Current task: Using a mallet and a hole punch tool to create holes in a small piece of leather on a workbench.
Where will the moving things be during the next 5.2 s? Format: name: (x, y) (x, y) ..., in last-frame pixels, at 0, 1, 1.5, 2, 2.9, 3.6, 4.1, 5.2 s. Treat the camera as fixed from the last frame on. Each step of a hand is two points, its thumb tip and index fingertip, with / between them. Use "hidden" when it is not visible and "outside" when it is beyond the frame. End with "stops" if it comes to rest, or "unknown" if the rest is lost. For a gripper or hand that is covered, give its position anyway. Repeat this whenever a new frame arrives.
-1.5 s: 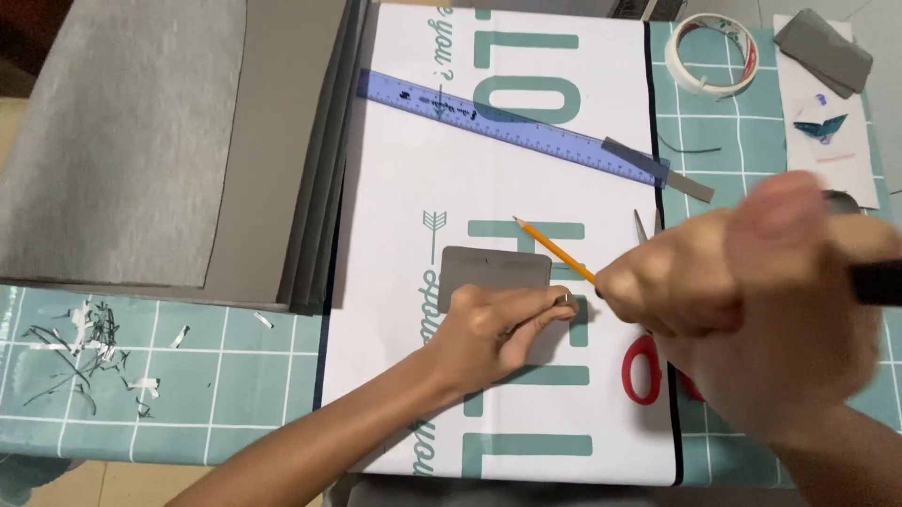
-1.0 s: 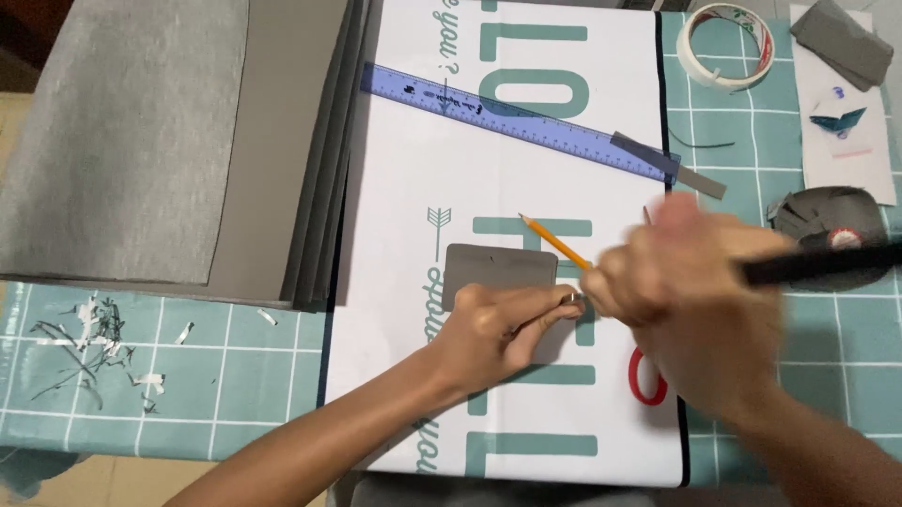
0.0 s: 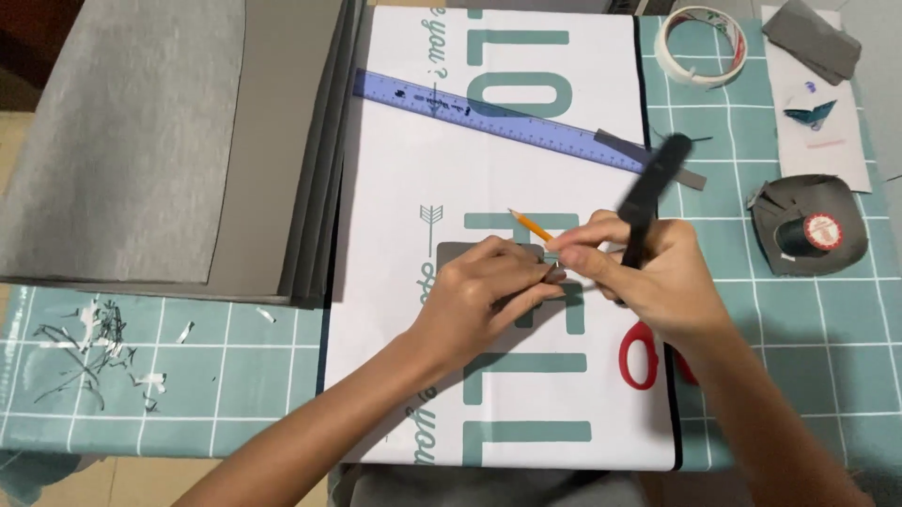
small black mallet: (644, 214) (541, 232) (532, 242) (602, 195) (613, 206) (629, 199) (529, 266) (515, 275)
metal pronged hole punch: (551, 263) (545, 239) (547, 240) (565, 225) (589, 238) (591, 237) (559, 248) (551, 258)
small gray leather rectangle: (489, 272) (489, 272) (496, 252) (527, 257) (520, 246) (510, 243) (504, 244) (497, 251)
left hand: (560, 292)/(559, 276) (502, 293)/(521, 285) (503, 294)/(523, 291) (538, 287)/(539, 262) (572, 277)/(563, 283) (570, 278)/(551, 279) (500, 277)/(510, 279) (509, 338)/(520, 305)
right hand: (564, 259)/(556, 249) (535, 260)/(538, 257) (540, 269)/(537, 257) (553, 253)/(556, 232) (577, 263)/(580, 220) (566, 264)/(588, 223) (532, 284)/(551, 256) (529, 292)/(530, 272)

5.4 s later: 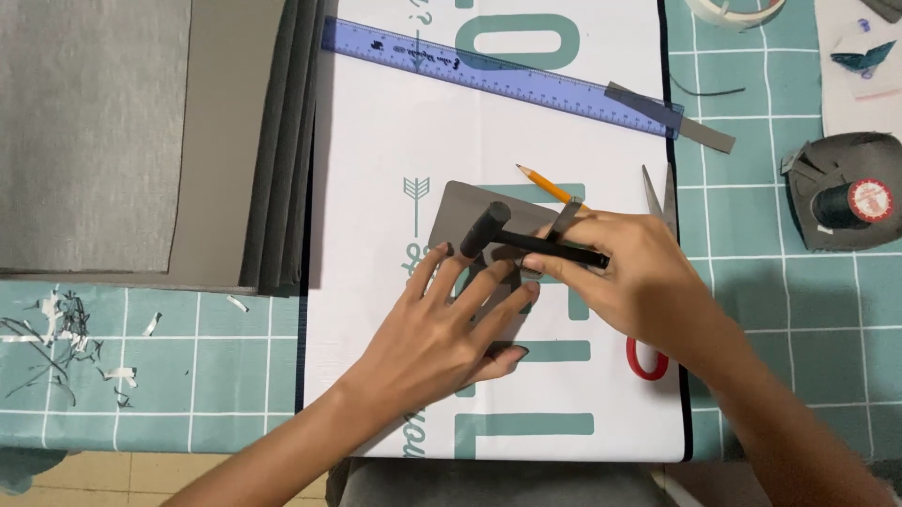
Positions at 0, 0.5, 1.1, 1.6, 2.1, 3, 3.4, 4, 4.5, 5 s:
small black mallet: (528, 244) (536, 220) (563, 216) (555, 229) (540, 242) (526, 258) (524, 258) (538, 254) (529, 258) (572, 265)
metal pronged hole punch: (557, 230) (572, 223) (582, 219) (580, 224) (567, 229) (555, 243) (556, 242) (565, 241) (558, 243) (571, 235)
left hand: (527, 343)/(528, 288) (520, 335)/(525, 275) (522, 325)/(526, 279) (514, 320)/(519, 282) (505, 311)/(518, 278) (499, 311)/(508, 274) (499, 312)/(508, 274) (498, 311)/(508, 271) (493, 315)/(503, 280) (581, 238)/(583, 231)
right hand: (532, 268)/(533, 241) (549, 252)/(554, 223) (554, 250)/(559, 224) (549, 260)/(558, 245) (542, 265)/(554, 236) (556, 262)/(550, 250) (554, 263)/(542, 250) (553, 261)/(552, 255) (556, 264)/(542, 254) (571, 263)/(568, 264)

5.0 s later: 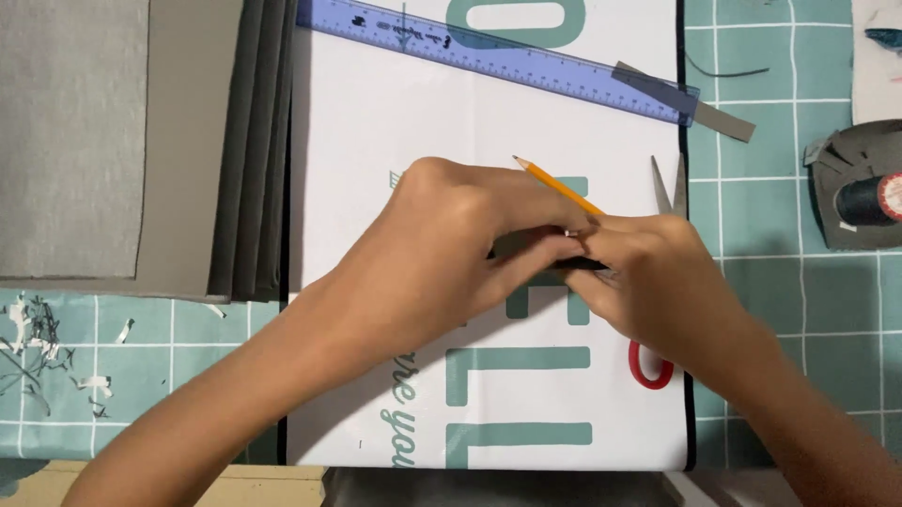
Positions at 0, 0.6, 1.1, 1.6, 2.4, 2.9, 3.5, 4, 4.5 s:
small black mallet: (571, 263) (783, 225) (612, 240) (587, 254) (569, 262) (564, 254) (665, 214) (683, 192) (731, 177)
metal pronged hole punch: (569, 235) (558, 234) (544, 241) (570, 239) (556, 245) (546, 247) (550, 246) (550, 250) (547, 237)
left hand: (579, 246)/(582, 236) (566, 250)/(567, 228) (560, 253)/(550, 243) (499, 284)/(504, 265) (495, 282)/(500, 266) (535, 262)/(538, 258) (541, 264)/(543, 250) (539, 267)/(544, 254) (541, 263)/(551, 237)
right hand: (569, 261)/(566, 262) (740, 264)/(716, 256) (555, 241)/(558, 227) (613, 240)/(556, 233) (585, 231)/(556, 247) (579, 253)/(540, 238) (644, 248)/(650, 210) (687, 222)/(746, 271) (709, 191)/(697, 31)

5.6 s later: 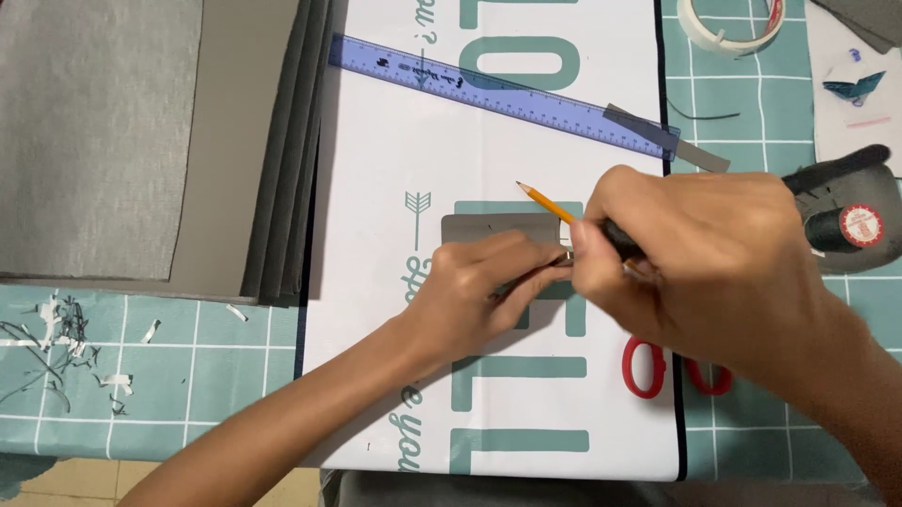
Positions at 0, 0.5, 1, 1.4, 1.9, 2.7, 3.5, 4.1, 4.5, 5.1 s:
small black mallet: (733, 208) (733, 168) (758, 181) (756, 163) (710, 161) (840, 196) (789, 197) (819, 139) (855, 130) (849, 140)
metal pronged hole punch: (562, 258) (554, 255) (562, 254) (568, 248) (546, 247) (557, 256) (555, 259) (557, 264) (563, 256) (565, 258)
right hand: (585, 214)/(622, 246) (532, 218)/(577, 239) (636, 237)/(670, 268) (634, 189)/(668, 252) (644, 225)/(671, 256) (849, 195)/(813, 178) (813, 215)/(860, 172) (654, 117)/(666, 245) (726, 93)/(727, 225) (798, 43)/(795, 189)

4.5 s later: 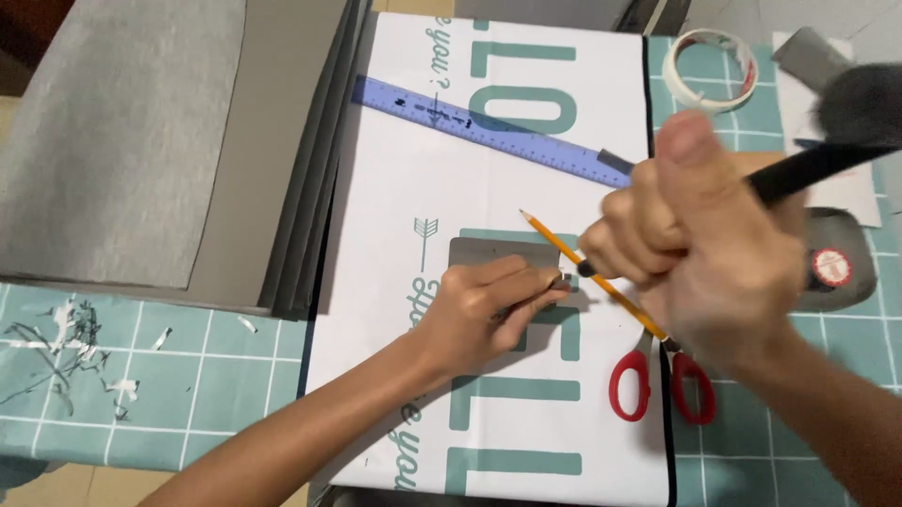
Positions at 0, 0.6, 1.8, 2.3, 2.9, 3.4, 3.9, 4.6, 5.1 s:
small black mallet: (789, 176) (787, 184) (785, 189) (866, 148) (554, 278) (558, 276) (553, 272) (550, 281) (547, 281)
metal pronged hole punch: (558, 280) (560, 282) (555, 285) (558, 275) (544, 282) (570, 260) (563, 269) stops
left hand: (553, 296)/(556, 288) (556, 298)/(557, 293) (551, 298)/(553, 291) (554, 299)/(563, 279) (502, 329)/(502, 313) (500, 320)/(508, 302) (501, 336)/(508, 313) (496, 327)/(507, 309) (492, 324)/(506, 309)
right hand: (691, 144)/(698, 250) (743, 109)/(751, 222) (653, 229)/(694, 222) (728, 169)/(723, 223) (534, 300)/(532, 278) (545, 291)/(537, 286) (536, 297)/(556, 298) (543, 301)/(538, 287) (539, 299)/(545, 296)

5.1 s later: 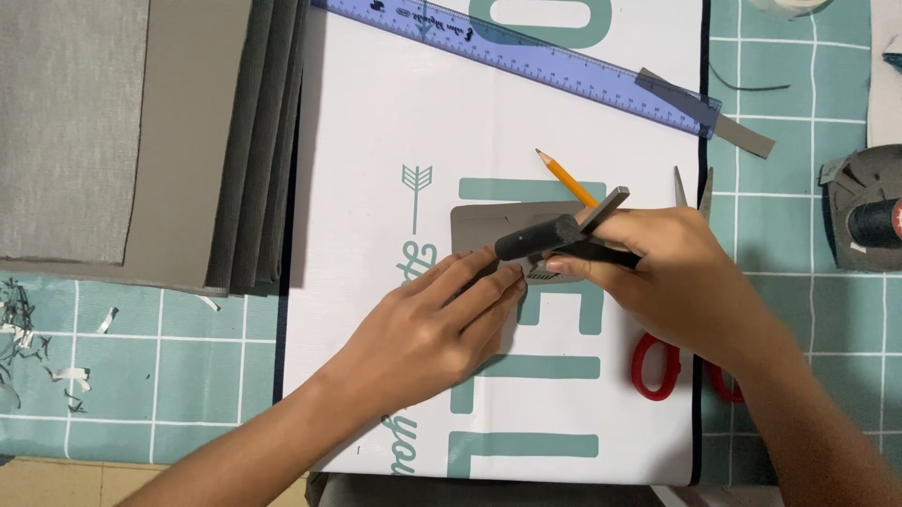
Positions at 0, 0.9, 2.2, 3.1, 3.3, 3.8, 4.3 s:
small black mallet: (567, 245) (550, 259) (560, 274) (581, 280) (568, 291) (641, 281) (607, 314)
metal pronged hole punch: (581, 231) (565, 244) (572, 250) (589, 252) (584, 253) (569, 264) (572, 267)
left hand: (500, 300)/(517, 283) (486, 290)/(501, 279) (486, 285)/(511, 281) (615, 281)/(628, 244) (594, 268)/(603, 254) (568, 282)/(534, 283) (509, 307)/(501, 300)
right hand: (556, 268)/(564, 263) (564, 263)/(556, 260) (605, 273)/(567, 287) (577, 270)/(575, 275) (577, 299)/(579, 268) (582, 288)/(584, 245) (593, 264)/(584, 253)

